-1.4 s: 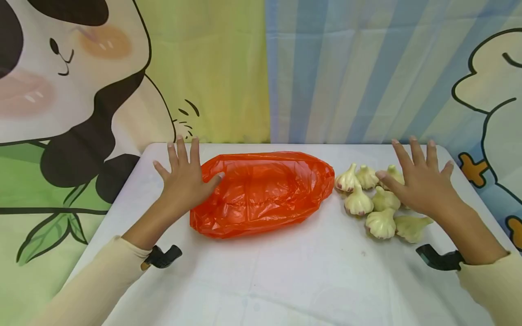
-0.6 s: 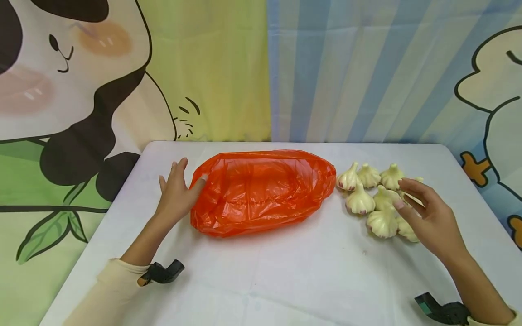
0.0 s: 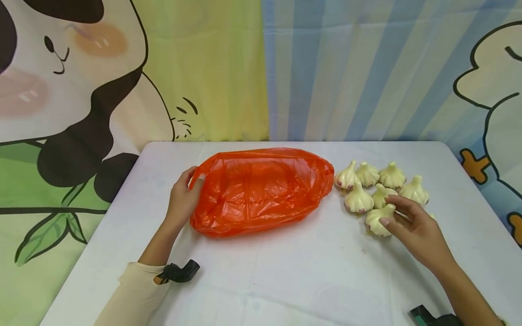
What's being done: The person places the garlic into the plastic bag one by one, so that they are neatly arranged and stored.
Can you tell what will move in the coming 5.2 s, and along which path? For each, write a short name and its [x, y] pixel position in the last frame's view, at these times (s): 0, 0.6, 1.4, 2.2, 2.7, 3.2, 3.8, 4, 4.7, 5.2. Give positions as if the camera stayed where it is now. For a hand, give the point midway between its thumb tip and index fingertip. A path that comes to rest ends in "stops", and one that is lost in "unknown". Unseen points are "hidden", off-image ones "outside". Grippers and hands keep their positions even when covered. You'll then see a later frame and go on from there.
white garlic bulb: [378, 221] [377, 222] [376, 222] [371, 204] [352, 192] [329, 172] [301, 166] [290, 164] [263, 168] [248, 170]
right hand: [386, 210] [377, 213] [377, 213] [375, 197] [355, 186] [333, 165] [303, 160] [290, 157] [259, 162] [243, 163]

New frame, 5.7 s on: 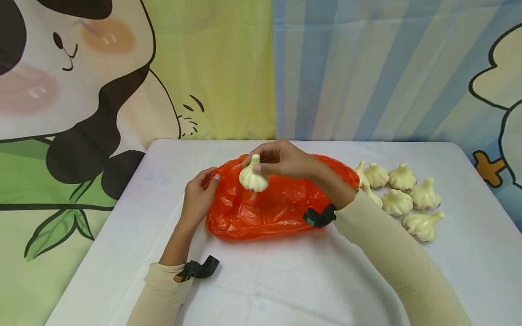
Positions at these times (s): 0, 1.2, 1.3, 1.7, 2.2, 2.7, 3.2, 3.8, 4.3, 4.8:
right hand: [248, 169] [247, 169] [247, 169] [249, 170] [250, 166] [257, 163] [256, 173] [267, 183] [294, 182] [330, 182]

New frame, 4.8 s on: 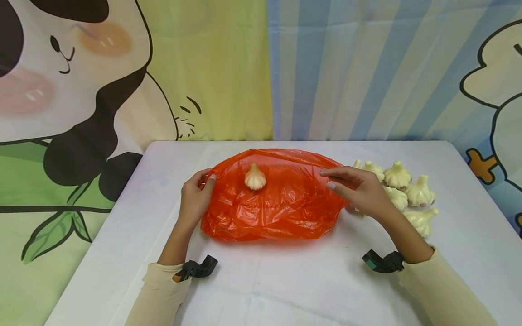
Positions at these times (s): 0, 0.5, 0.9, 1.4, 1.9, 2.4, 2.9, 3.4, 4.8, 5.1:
white garlic bulb: [354, 207] [354, 207] [354, 207] [354, 207] [354, 207] [354, 207] [361, 198] [364, 196] [367, 191] [368, 188]
right hand: [326, 181] [359, 180] [363, 182] [362, 182] [359, 185] [353, 188] [357, 188] [360, 190] [364, 180] [368, 177]

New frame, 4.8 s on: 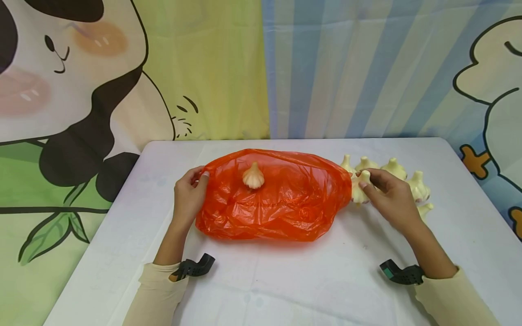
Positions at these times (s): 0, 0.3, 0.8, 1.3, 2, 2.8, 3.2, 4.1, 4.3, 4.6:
white garlic bulb: [360, 188] [361, 185] [364, 175] [355, 168] [328, 161] [286, 169] [276, 180] [270, 177] stops
right hand: [360, 178] [363, 175] [368, 164] [360, 157] [332, 149] [285, 160] [272, 171] [262, 168] stops

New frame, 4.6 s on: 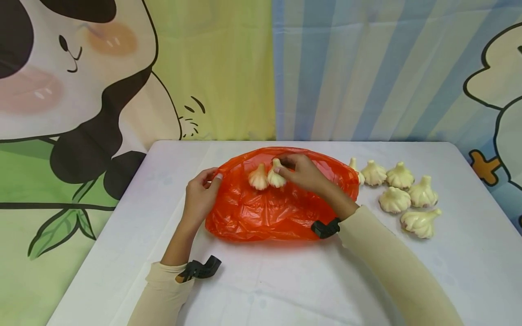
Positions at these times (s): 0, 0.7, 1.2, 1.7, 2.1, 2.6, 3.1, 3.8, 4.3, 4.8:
right hand: [271, 166] [275, 163] [277, 165] [276, 164] [275, 163] [271, 163] [272, 170] [302, 152] [333, 148] [351, 151]

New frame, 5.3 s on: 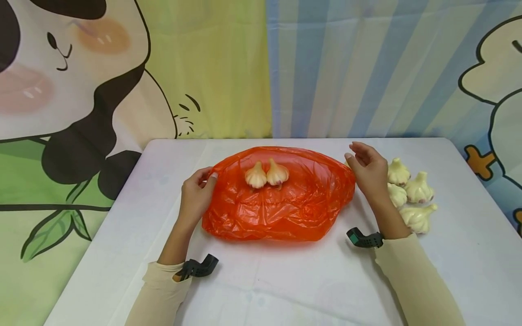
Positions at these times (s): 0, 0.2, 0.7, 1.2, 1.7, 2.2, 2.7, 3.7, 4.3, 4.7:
white garlic bulb: [351, 158] [351, 158] [351, 158] [349, 163] [347, 163] [348, 159] [346, 153] [341, 138] [351, 131] [325, 141]
right hand: [349, 148] [348, 148] [346, 151] [344, 158] [344, 159] [347, 150] [352, 140] [355, 123] [369, 115] [338, 126]

